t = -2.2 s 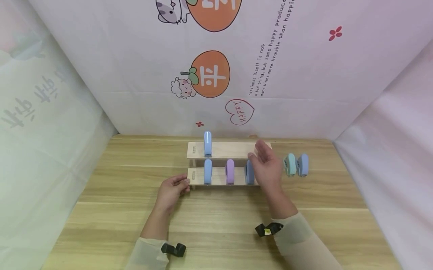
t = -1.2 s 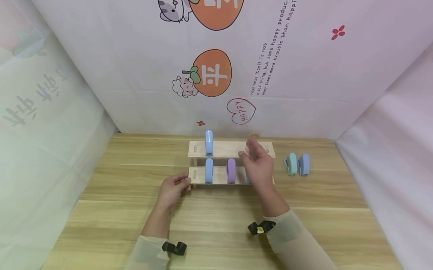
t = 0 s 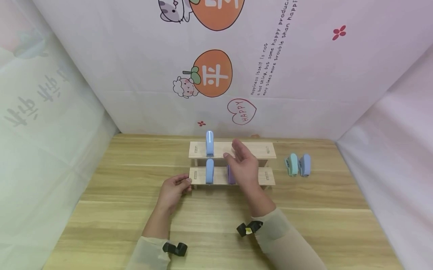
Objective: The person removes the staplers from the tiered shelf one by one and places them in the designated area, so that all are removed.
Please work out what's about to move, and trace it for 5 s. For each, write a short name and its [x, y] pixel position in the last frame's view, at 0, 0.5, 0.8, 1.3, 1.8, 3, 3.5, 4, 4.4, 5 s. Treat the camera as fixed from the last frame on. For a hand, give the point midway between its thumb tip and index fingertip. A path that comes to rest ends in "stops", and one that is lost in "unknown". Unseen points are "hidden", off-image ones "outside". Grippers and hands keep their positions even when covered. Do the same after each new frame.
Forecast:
blue mini stapler: [210, 143] [210, 143] [210, 143] [210, 143] [210, 142] [211, 142] [213, 141] [216, 142] [219, 141] [227, 141]
right hand: [234, 146] [227, 147] [223, 146] [219, 143] [215, 142] [216, 140] [218, 140] [221, 140] [224, 139] [232, 140]

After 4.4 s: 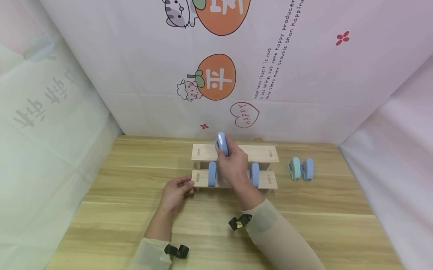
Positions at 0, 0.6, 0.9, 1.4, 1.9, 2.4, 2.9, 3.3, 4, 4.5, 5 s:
blue mini stapler: [222, 143] [230, 144] [232, 144] [237, 144] [241, 144] [245, 143] [249, 143] [252, 143] [258, 143] [262, 144] [266, 145]
right hand: [227, 142] [235, 142] [237, 143] [243, 142] [246, 142] [250, 141] [254, 141] [257, 141] [264, 141] [268, 143] [272, 143]

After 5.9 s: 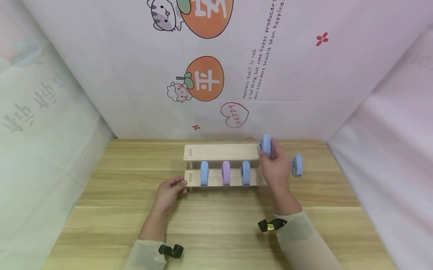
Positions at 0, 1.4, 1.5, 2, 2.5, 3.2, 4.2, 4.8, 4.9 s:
blue mini stapler: [266, 146] [279, 149] [281, 150] [286, 150] [289, 152] [296, 151] [308, 153] [314, 156] [314, 156]
right hand: [271, 144] [285, 149] [286, 149] [291, 150] [294, 151] [302, 151] [314, 153] [320, 155] [321, 156]

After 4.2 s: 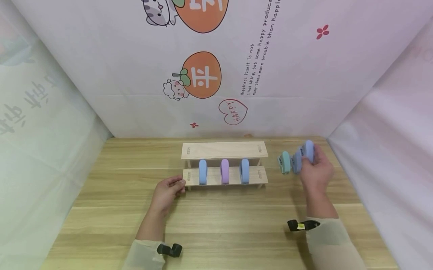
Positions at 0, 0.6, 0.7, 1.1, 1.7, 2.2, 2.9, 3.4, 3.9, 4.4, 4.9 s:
blue mini stapler: [308, 151] [314, 153] [315, 154] [316, 156] [316, 157] [315, 159] stops
right hand: [315, 151] [320, 153] [321, 153] [323, 156] [323, 158] [321, 159] [319, 161] [318, 161] [319, 162] [322, 161] [323, 160]

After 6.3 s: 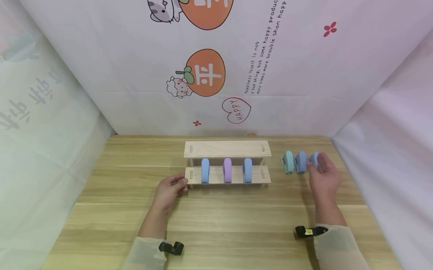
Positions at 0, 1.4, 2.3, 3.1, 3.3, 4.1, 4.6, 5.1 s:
right hand: [320, 157] [304, 158] [290, 160] [276, 164] [274, 165] [266, 168] [260, 170] [254, 170]

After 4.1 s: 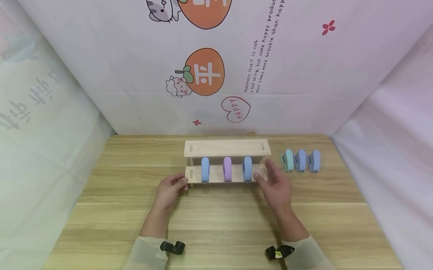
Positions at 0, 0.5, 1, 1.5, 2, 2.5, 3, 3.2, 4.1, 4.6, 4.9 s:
blue mini stapler: [247, 169] [247, 169] [247, 169] [248, 168] [246, 167] [246, 168] [247, 169] [248, 169] [257, 169] [263, 169] [265, 170]
right hand: [266, 167] [260, 169] [254, 169] [252, 168] [252, 168] [251, 168] [253, 169] [254, 170] [262, 170] [268, 170] [271, 170]

